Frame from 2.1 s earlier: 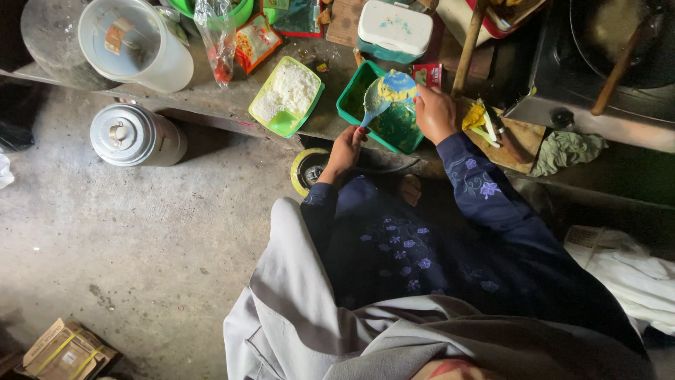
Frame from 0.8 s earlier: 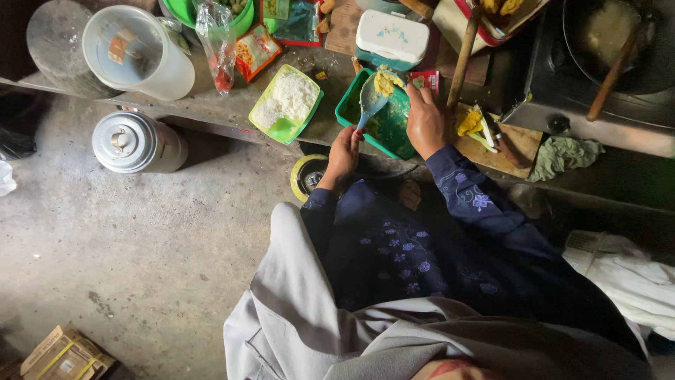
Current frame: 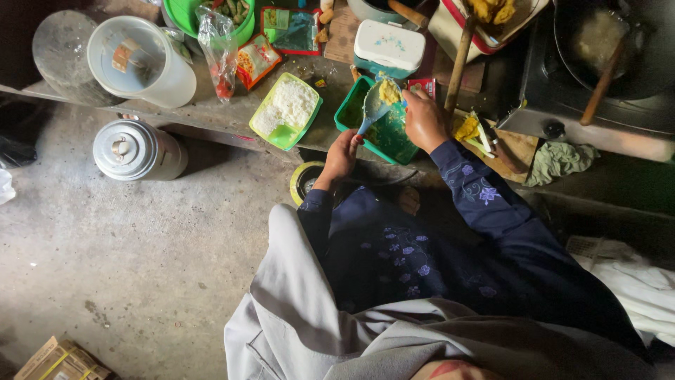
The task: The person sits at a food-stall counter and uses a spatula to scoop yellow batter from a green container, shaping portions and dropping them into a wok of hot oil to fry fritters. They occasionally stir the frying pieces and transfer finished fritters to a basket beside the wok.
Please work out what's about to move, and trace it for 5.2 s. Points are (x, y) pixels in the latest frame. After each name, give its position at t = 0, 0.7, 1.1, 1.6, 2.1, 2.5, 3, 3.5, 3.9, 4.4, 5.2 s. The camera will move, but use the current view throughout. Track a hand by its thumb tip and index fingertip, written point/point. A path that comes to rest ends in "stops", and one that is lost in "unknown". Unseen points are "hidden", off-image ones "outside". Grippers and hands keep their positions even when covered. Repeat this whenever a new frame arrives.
blue plastic spatula: (395, 89) (402, 87) (401, 89) (401, 96) (395, 108) (418, 108) (667, 43) (638, 69) (644, 67) (594, 65) (394, 124)
light blue plastic spoon: (373, 108) (370, 108) (376, 108) (374, 110) (371, 111) (367, 108) (346, 105) (347, 111) (353, 111) (350, 109) (359, 109)
left hand: (362, 132)/(364, 132) (359, 133)/(367, 136) (365, 132)/(368, 131) (366, 135)/(365, 134) (366, 137)/(363, 135) (361, 140)/(359, 142) (347, 135)/(347, 135) (351, 140)/(352, 141) (357, 140)/(356, 142) (353, 138)/(355, 137) (362, 127)/(358, 127)
right hand: (410, 108)/(402, 91) (417, 116)/(416, 95) (416, 119)/(412, 96) (417, 119)/(408, 99) (408, 120)/(403, 109) (441, 120)/(429, 112) (666, 70)/(672, 48) (637, 91)/(643, 79) (642, 83)/(646, 75) (594, 93)/(591, 82) (408, 132)/(394, 120)

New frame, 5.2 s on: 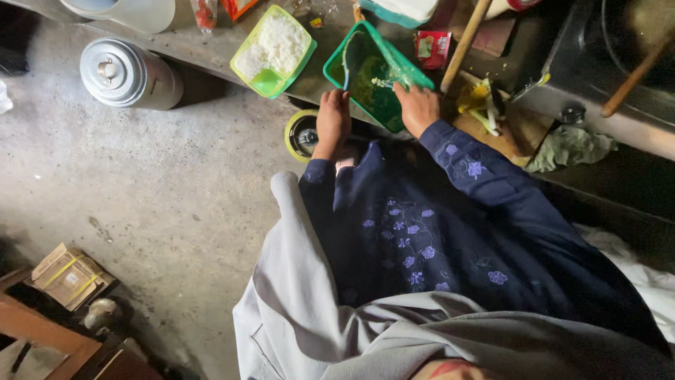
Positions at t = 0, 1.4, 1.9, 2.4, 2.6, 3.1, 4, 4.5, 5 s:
blue plastic spatula: (390, 84) (393, 93) (395, 70) (388, 75) (389, 73) (393, 75) (382, 56) (381, 56) (386, 50)
light blue plastic spoon: (349, 63) (353, 65) (360, 79) (359, 84) (361, 84) (367, 90) (352, 78) (349, 74) (350, 66)
left hand: (350, 86)/(346, 85) (347, 90)/(347, 91) (353, 99)/(357, 103) (355, 98)/(361, 104) (357, 98)/(368, 105) (357, 105)/(372, 111) (343, 95)/(351, 100) (341, 89)/(348, 93) (342, 84)/(352, 93)
right hand: (404, 96)/(392, 80) (398, 96)/(394, 84) (399, 75)/(401, 52) (395, 86)/(395, 63) (398, 89)/(394, 64) (403, 90)/(398, 63) (394, 72)/(393, 42) (394, 58)/(395, 43) (397, 62)/(397, 39)

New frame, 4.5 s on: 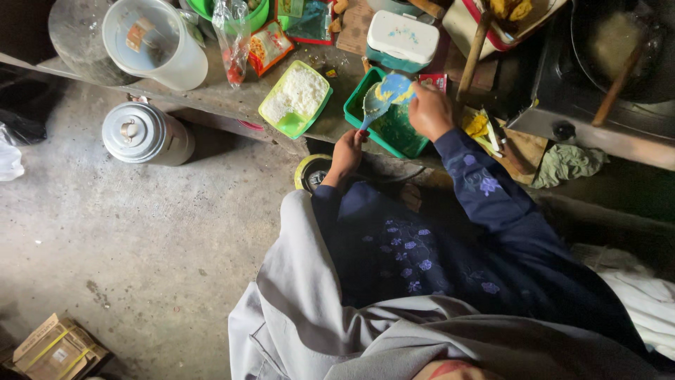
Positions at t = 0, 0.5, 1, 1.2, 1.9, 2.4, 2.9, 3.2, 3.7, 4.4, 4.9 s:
blue plastic spatula: (399, 90) (405, 83) (415, 78) (416, 75) (438, 67) (473, 84) (671, 9) (646, 2) (656, 1) (399, 115) (419, 114)
light blue plastic spoon: (373, 106) (374, 99) (381, 95) (382, 93) (412, 80) (454, 76) (463, 76) (456, 79) (421, 73) (367, 86) (375, 88)
left hand: (367, 118)/(372, 123) (368, 114)/(375, 123) (373, 119)/(375, 119) (377, 119)/(378, 120) (402, 116)/(400, 115) (442, 111)/(438, 110) (450, 115)/(446, 115) (446, 116)/(442, 116) (416, 114)/(413, 115) (368, 109)/(366, 107) (372, 108)/(371, 107)
right hand: (411, 91)/(410, 79) (415, 92)/(413, 74) (427, 99)/(426, 77) (428, 100)/(428, 80) (451, 92)/(450, 71) (487, 98)/(476, 85) (654, 26)/(662, 5) (639, 16)/outside (652, 6)/outside (414, 125)/(402, 114) (388, 125)/(388, 127)

